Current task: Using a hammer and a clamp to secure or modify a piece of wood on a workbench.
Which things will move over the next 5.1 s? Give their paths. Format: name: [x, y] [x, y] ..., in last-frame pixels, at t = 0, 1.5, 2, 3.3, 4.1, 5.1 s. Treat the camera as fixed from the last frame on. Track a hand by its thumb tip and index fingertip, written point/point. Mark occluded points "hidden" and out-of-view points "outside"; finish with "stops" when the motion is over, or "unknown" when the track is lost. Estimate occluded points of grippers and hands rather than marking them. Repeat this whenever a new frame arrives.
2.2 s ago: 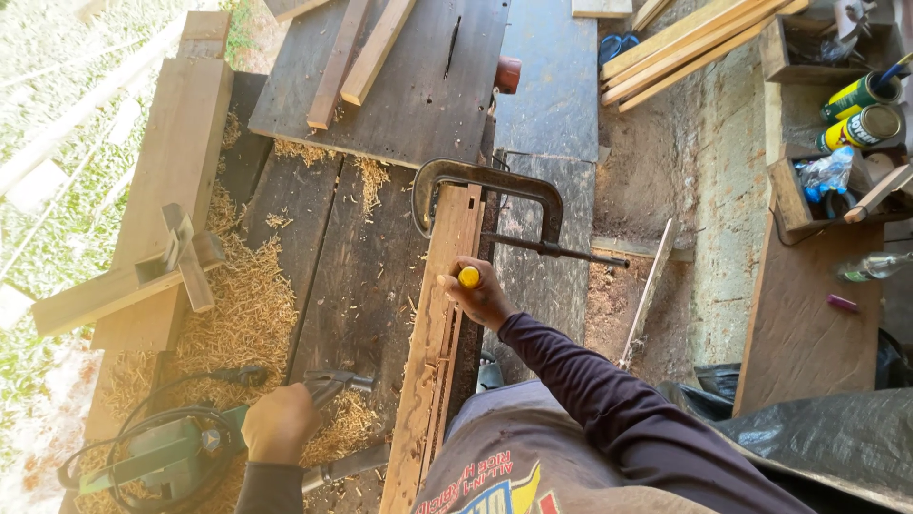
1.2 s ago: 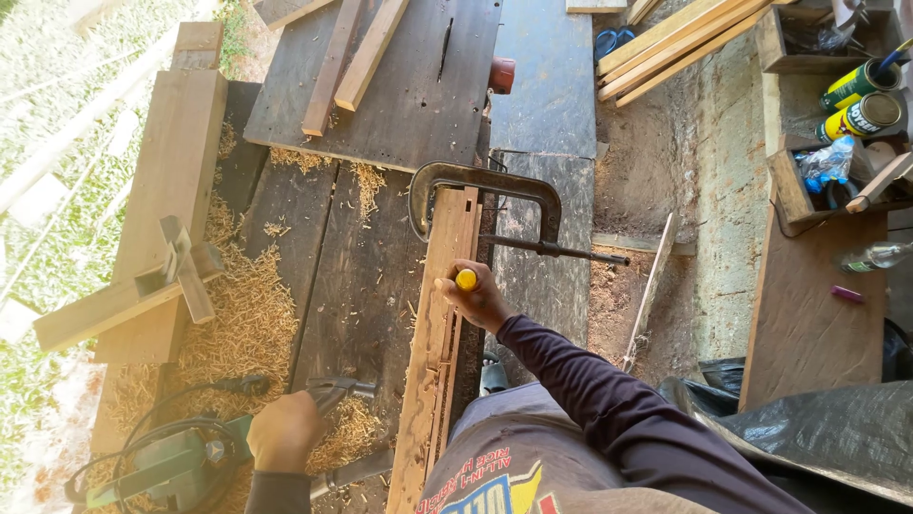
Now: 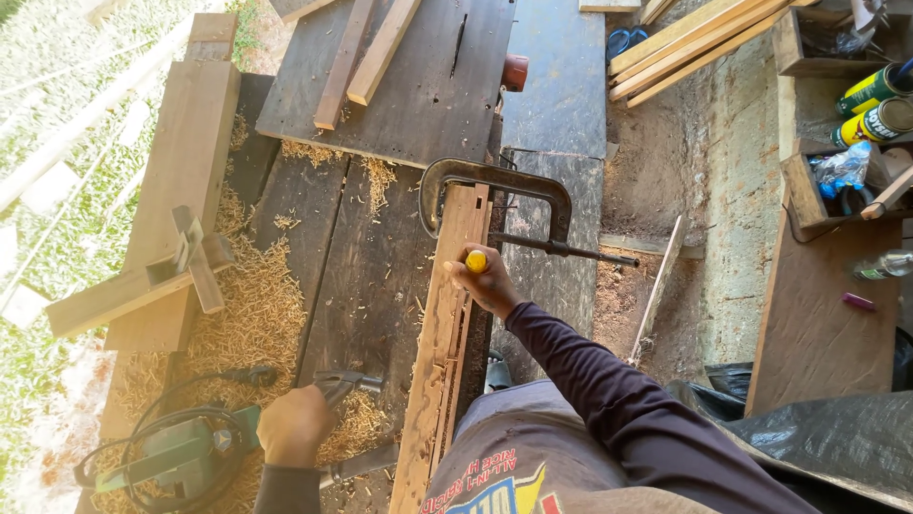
yellow-handled chisel: [475, 266] [472, 272] [474, 275] [475, 281] stops
right hand: [449, 266]/[459, 276] [445, 273]/[460, 281] [445, 277]/[461, 283] [447, 281]/[462, 288] stops

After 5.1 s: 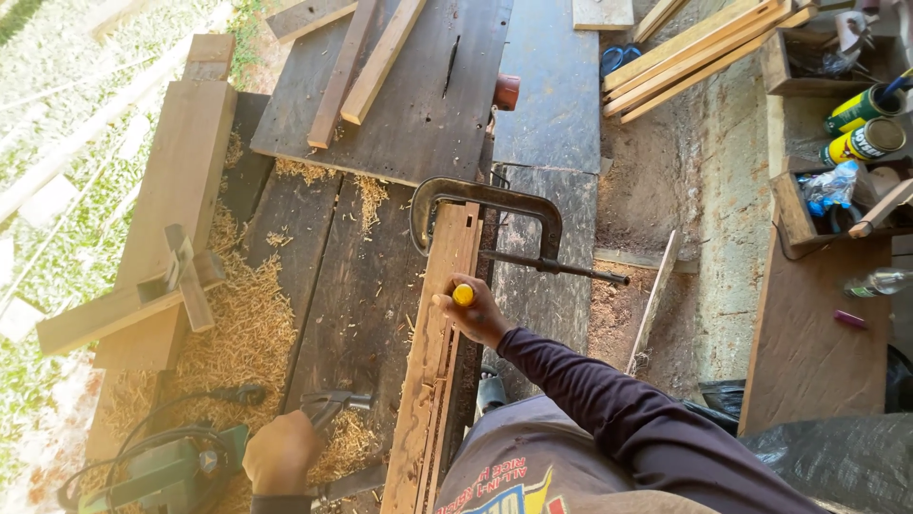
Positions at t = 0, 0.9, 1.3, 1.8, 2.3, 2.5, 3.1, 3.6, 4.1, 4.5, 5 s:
yellow-handled chisel: [462, 298] [465, 294] [471, 278] [480, 257] [475, 253] [476, 253] [478, 253] [477, 252] [473, 261] [471, 265] [467, 267]
right hand: [436, 299]/[450, 306] [441, 293]/[453, 301] [446, 277]/[456, 285] [452, 251]/[464, 262] [453, 248]/[461, 259] [454, 248]/[462, 259] [456, 247]/[465, 258] [455, 247]/[464, 258] [451, 258]/[460, 268] [446, 260]/[458, 271] [443, 262]/[455, 274]

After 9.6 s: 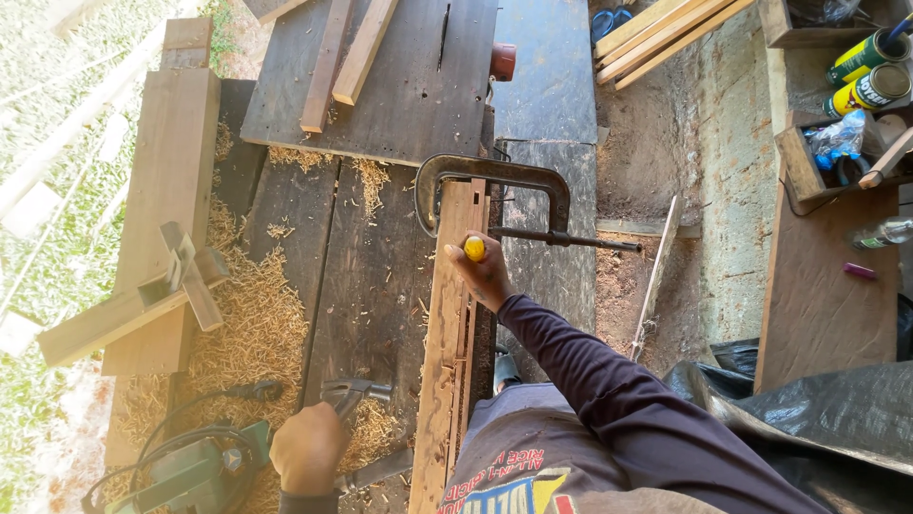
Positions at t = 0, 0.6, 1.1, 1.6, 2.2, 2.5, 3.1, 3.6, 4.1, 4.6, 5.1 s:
claw hammer with dark handle: [341, 411] [341, 412] [337, 428] [348, 430] [398, 299] [414, 288] [420, 280] stops
left hand: [332, 432]/[328, 431] [331, 427]/[330, 431] [335, 449]/[324, 449] [359, 443]/[343, 443] [407, 314]/[395, 305] [417, 300]/[403, 296] [425, 290]/[409, 286] [430, 292]/[418, 284] [430, 294]/[420, 288] [427, 300]/[416, 292] [421, 292]/[411, 286]
right hand: [448, 249]/[462, 260] [455, 247]/[465, 259] [456, 245]/[467, 257] [451, 254]/[462, 264] [447, 254]/[455, 259] [458, 257]/[456, 255] [451, 257]/[452, 258] [459, 265]/[461, 270] [453, 255]/[457, 255] [445, 268]/[444, 263] [451, 265]/[450, 267]

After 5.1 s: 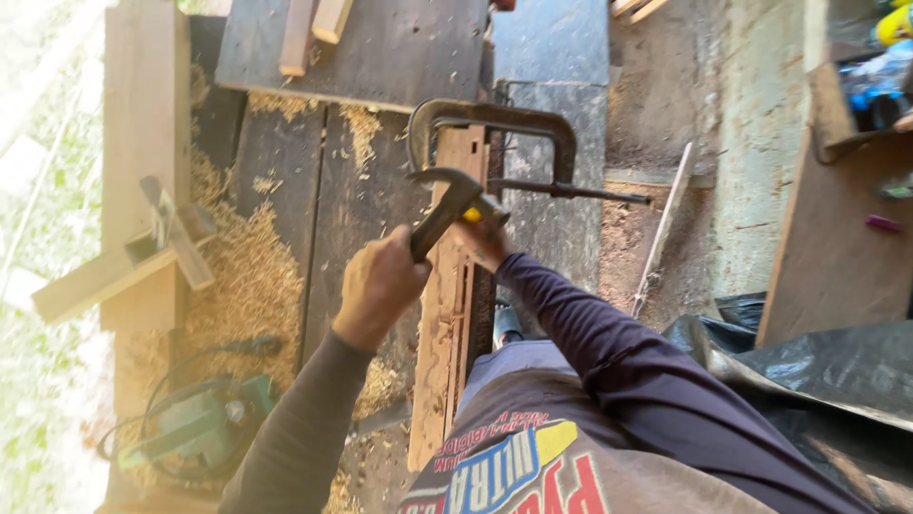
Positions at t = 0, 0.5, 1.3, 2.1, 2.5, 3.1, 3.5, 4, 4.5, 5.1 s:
claw hammer with dark handle: [424, 240] [422, 246] [434, 238] [418, 217] [423, 221] [422, 205] [430, 222] [431, 227] [431, 222] [442, 215]
yellow-handled chisel: [472, 217] [478, 216] [487, 215] [484, 213] [488, 217] [488, 208] [495, 206] [503, 208] [502, 204] [520, 200]
left hand: [420, 255]/[409, 248] [425, 260]/[410, 253] [434, 248]/[422, 244] [424, 226]/[410, 224] [421, 229]/[413, 228] [421, 217]/[412, 209] [420, 232]/[416, 233] [417, 237]/[419, 239] [419, 235]/[421, 233] [436, 224]/[438, 222]
right hand: [452, 222]/[452, 224] [455, 220]/[460, 227] [459, 213]/[464, 221] [460, 214]/[467, 219] [465, 217]/[469, 221] [465, 212]/[474, 220] [472, 213]/[481, 220] [476, 213]/[490, 224] [475, 204]/[491, 215] [494, 202]/[503, 210]

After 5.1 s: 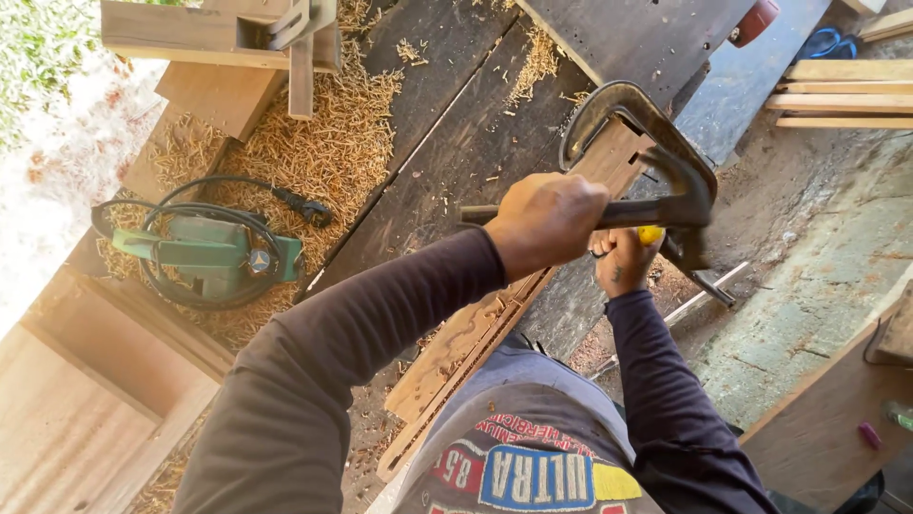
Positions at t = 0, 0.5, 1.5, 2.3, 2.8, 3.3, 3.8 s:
claw hammer with dark handle: [602, 214] [597, 219] [403, 305] [421, 326] [429, 334] [572, 227] [628, 195]
yellow-handled chisel: [643, 237] [636, 239] [652, 213] [636, 222] [634, 222] [626, 224] [618, 225]
left hand: [591, 218]/[590, 216] [582, 223]/[580, 220] [416, 326]/[408, 326] [428, 351]/[422, 341] [435, 357]/[426, 350] [563, 244]/[552, 235] [617, 213]/[612, 204]
right hand: [616, 221]/[620, 235] [611, 220]/[616, 232] [641, 193]/[644, 212] [617, 205]/[619, 222] [614, 206]/[614, 226] [599, 216]/[601, 219] [595, 214]/[598, 223]

